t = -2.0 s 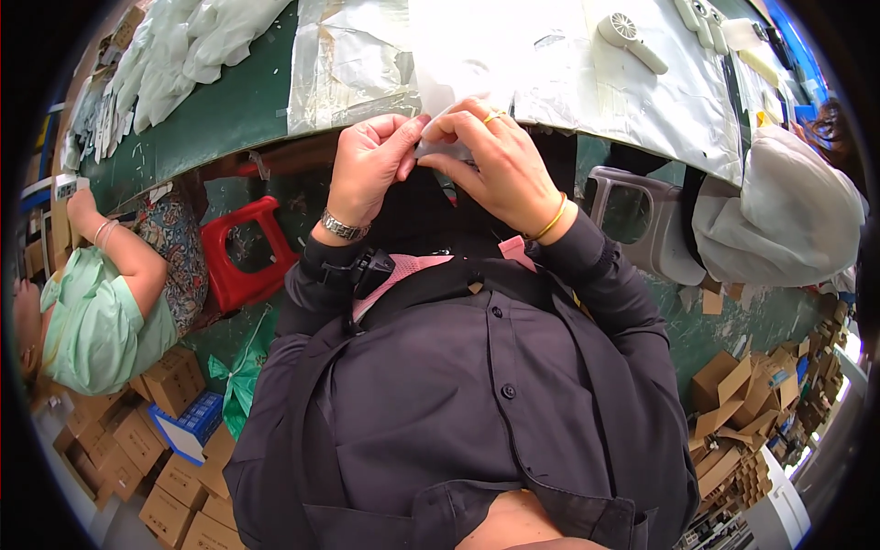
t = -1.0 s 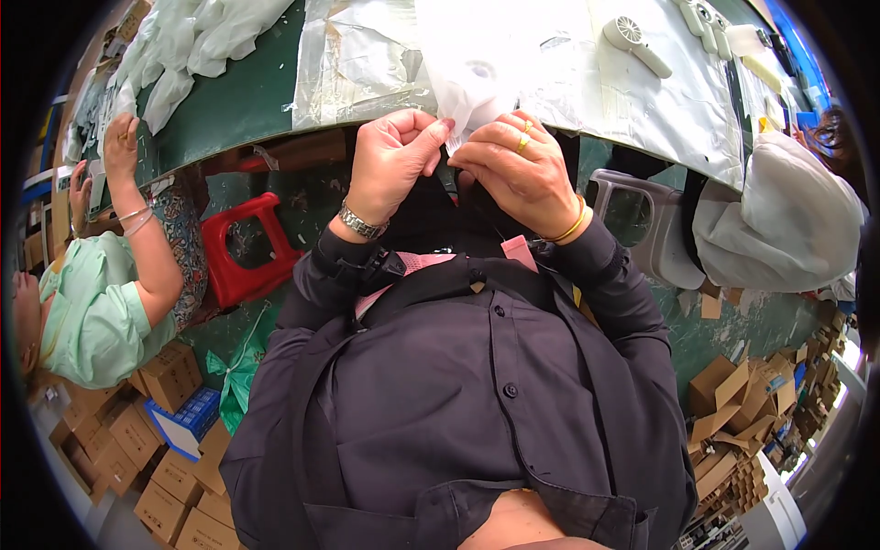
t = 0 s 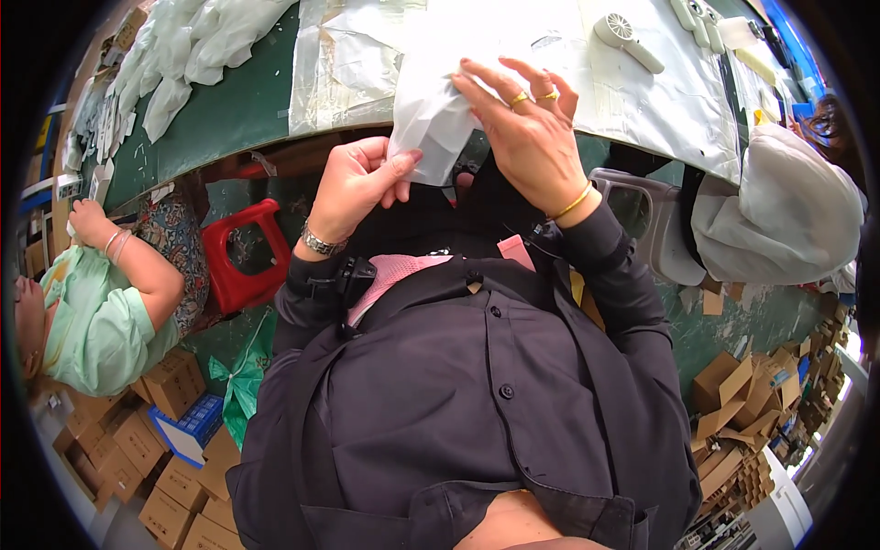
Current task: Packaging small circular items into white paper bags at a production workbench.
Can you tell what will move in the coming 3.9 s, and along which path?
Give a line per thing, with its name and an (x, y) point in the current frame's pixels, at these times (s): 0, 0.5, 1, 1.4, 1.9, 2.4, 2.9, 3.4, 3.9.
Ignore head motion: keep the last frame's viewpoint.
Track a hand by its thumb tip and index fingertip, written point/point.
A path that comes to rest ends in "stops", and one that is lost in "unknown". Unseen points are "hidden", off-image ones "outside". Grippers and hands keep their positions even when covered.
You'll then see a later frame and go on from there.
white bag with a mini fan inside: (440, 113) (432, 123) (447, 97) (455, 99) (453, 98) (441, 85) (233, 73) (249, 75) (258, 85)
white translucent bag: hidden hidden hidden hidden hidden hidden (341, 54) (341, 54) (387, 81)
left hand: (407, 147)/(408, 163) (378, 136)/(390, 115) (414, 119)/(406, 116) (427, 84)/(408, 98) (422, 74)/(400, 71) (464, 95)/(430, 64) (230, 75)/(219, 79) (233, 86)/(225, 86) (245, 98)/(230, 94)
right hand: (492, 103)/(467, 81) (486, 158)/(460, 146) (478, 133)/(481, 126) (481, 90)/(485, 105) (501, 89)/(509, 87) (551, 56)/(553, 51) (544, 58)/(546, 52) (481, 89)/(465, 86) (426, 106)/(404, 83)

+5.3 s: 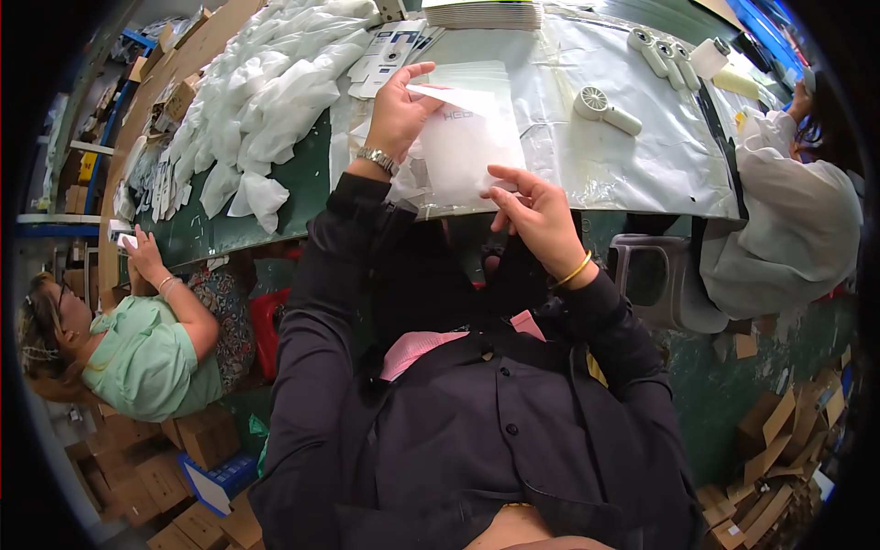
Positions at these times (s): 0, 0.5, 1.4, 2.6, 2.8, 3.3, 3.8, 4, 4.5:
white handheld mini fan: (602, 109) (602, 109) (602, 109) (567, 164) (531, 201) (538, 199) (581, 189) (575, 191) (595, 192)
left hand: (444, 91)/(432, 66) (467, 138)/(465, 124) (506, 110)/(507, 77) (457, 189)/(456, 170) (461, 191)/(456, 172) (506, 267)/(509, 260) (524, 249)/(527, 224) (525, 250)/(532, 235) (477, 268)/(481, 264)
right hand: (490, 192)/(487, 171) (494, 189)/(491, 171) (493, 191)/(490, 179) (560, 158)/(565, 141) (544, 207)/(529, 183) (574, 199)/(544, 175) (631, 186)/(579, 161) (624, 187)/(574, 164) (644, 187)/(593, 161)

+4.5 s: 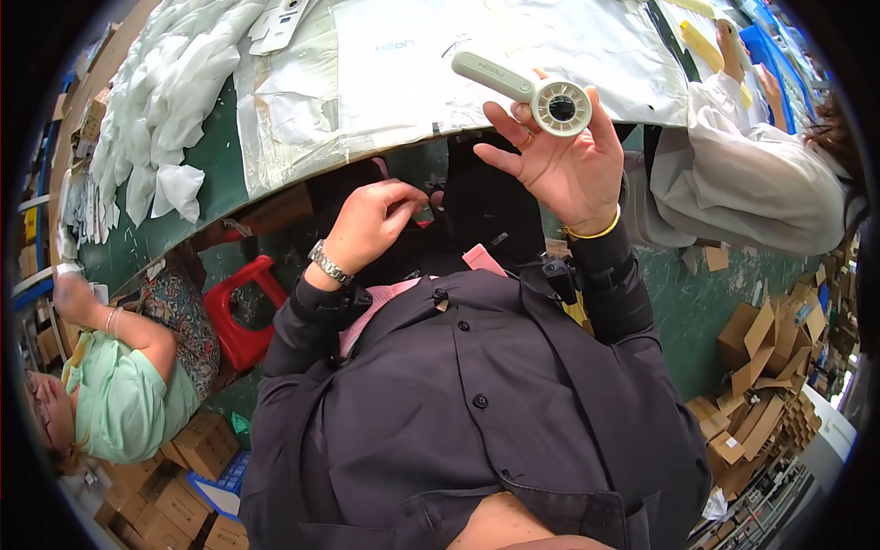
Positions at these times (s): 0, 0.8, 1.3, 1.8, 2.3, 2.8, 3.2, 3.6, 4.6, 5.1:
white handheld mini fan: (539, 99) (544, 92) (457, 115) (454, 102) (441, 114) (435, 141) (432, 129) (426, 117) (403, 103) (400, 96)
left hand: (417, 205)/(421, 200) (377, 221)/(373, 213) (372, 196)/(358, 199) (392, 143)/(385, 125) (391, 100)/(384, 95) (391, 95)/(389, 89) (396, 103)/(397, 97) (404, 116)/(400, 101) (383, 118)/(362, 97) (383, 126)/(358, 88)
right hand: (597, 91)/(532, 65) (608, 97)/(542, 65) (477, 129)/(465, 84) (462, 121)/(463, 79) (444, 144)/(458, 97) (432, 175)/(441, 128) (427, 162)/(434, 99) (422, 149)/(428, 87) (410, 128)/(409, 77) (399, 118)/(406, 70)

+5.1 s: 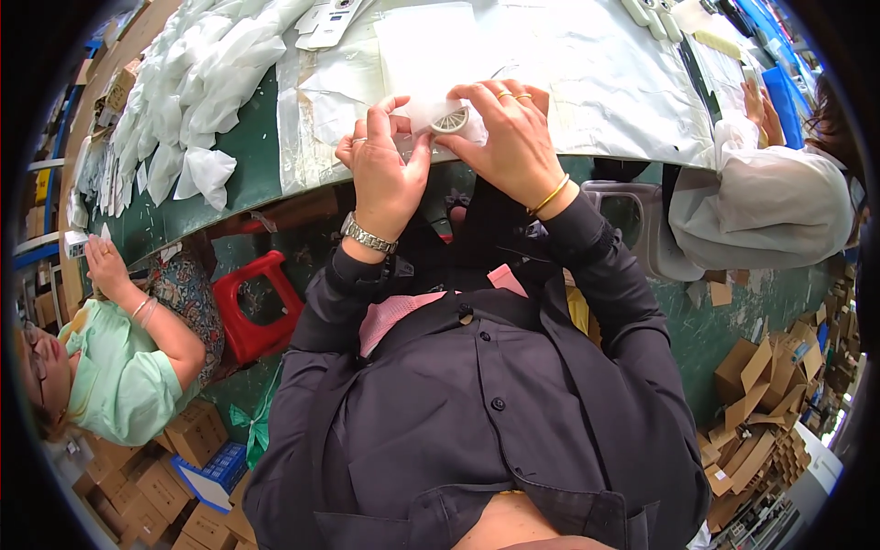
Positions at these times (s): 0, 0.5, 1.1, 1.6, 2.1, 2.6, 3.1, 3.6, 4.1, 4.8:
white translucent bag: (432, 78) (428, 80) (439, 86) (436, 100) (436, 109) (434, 108) (434, 108) (435, 105) (433, 109) (427, 122)
white handheld mini fan: (448, 115) (439, 88) (430, 84) (423, 80) (424, 85) (427, 85) (429, 87) (428, 84) hidden hidden
left hand: (425, 141)/(406, 100) (426, 153)/(407, 107) (410, 135)/(398, 92) (400, 163)/(401, 156) (400, 168)/(404, 179) (404, 165)/(413, 179) (405, 163)/(415, 176) (405, 161)/(415, 175) (403, 157)/(410, 170) (339, 188)/(327, 182)
right hand: (443, 135)/(456, 90) (467, 103)/(470, 75) (484, 130)/(483, 115) (482, 154)/(487, 134) (469, 164)/(468, 153) (415, 179)/(423, 168) (417, 187)/(424, 174) (419, 178)/(428, 160) (435, 174)/(442, 164) (539, 164)/(540, 155)

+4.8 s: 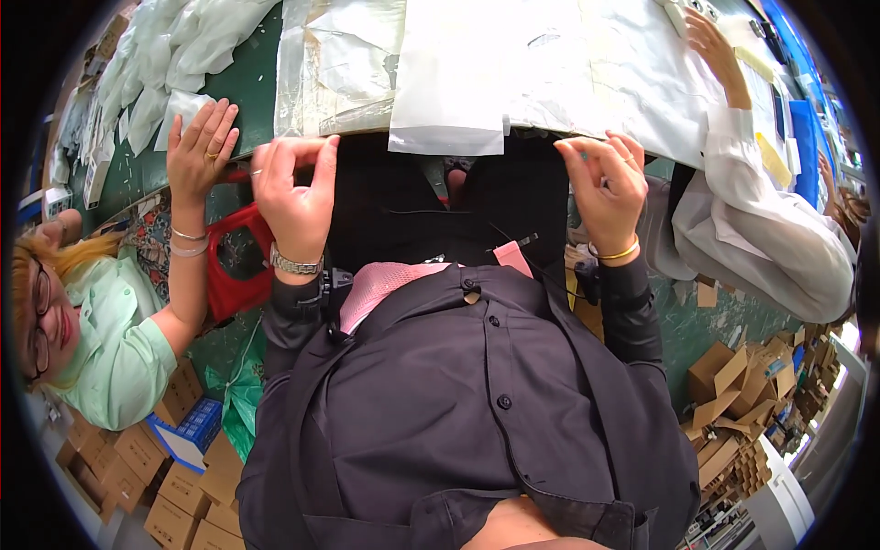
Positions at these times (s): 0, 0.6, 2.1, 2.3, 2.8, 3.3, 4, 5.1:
white translucent bag: (451, 80) (454, 83) (457, 81) (428, 62) (211, 108) stops
white handheld mini fan: (698, 18) (698, 18) (698, 18) (698, 18) (698, 18) (698, 18) (698, 18) (682, 0)
left hand: (342, 141)/(328, 134) (406, 112)/(411, 101) (475, 62)/(431, 25) (455, 53)/(413, 27) (235, 96)/(196, 117) (370, 81)/(332, 57) (399, 64)/(392, 38) (420, 69)/(416, 67)
right hand: (567, 144)/(571, 135) (498, 116)/(497, 103) (511, 45)/(523, 36) (515, 51)/(526, 42) (508, 53)/(520, 45) (511, 53)/(518, 53) (542, 48)/(535, 51) (662, 17)/(679, 15)

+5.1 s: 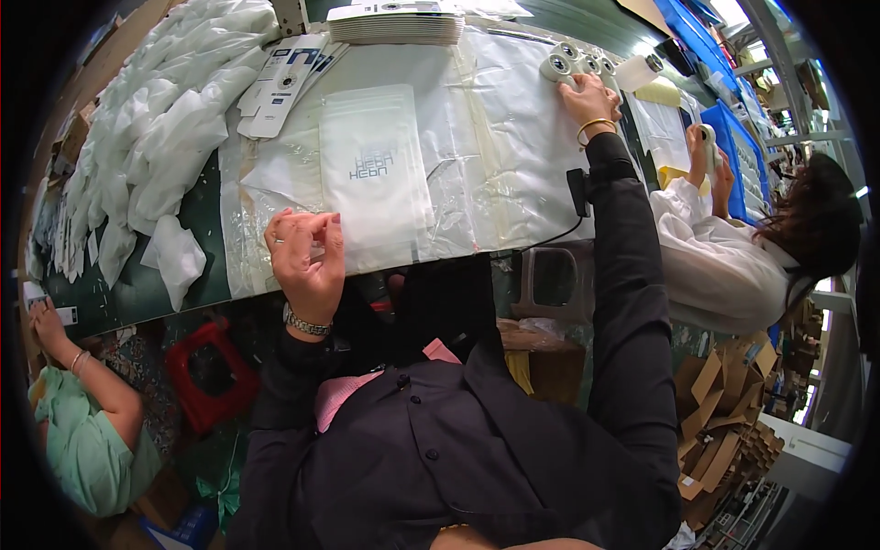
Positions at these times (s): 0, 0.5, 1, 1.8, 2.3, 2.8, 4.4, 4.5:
white translucent bag: (374, 179) (374, 179) (374, 179) (371, 174) (375, 176) (375, 182) (362, 203) (362, 201)
white handheld mini fan: (561, 73) (537, 130) (521, 193) (409, 240) (403, 265) (389, 298) (352, 188) (354, 188)
white handheld mini fan: (573, 59) (537, 102) (520, 142) stops
left hand: (335, 219)/(331, 218) (337, 216)/(333, 217) (331, 214)/(329, 211) (361, 240)/(364, 221) (355, 216)/(351, 214) (364, 220)/(358, 218) (358, 271)/(370, 282) (356, 272)/(367, 282)
right hand: (557, 84)/(573, 74) (545, 150)/(551, 129) (513, 190)/(525, 170) (410, 258)/(421, 216) (405, 283)/(415, 246) (389, 311)/(393, 264) (379, 209)/(385, 155) (386, 219)/(392, 166)

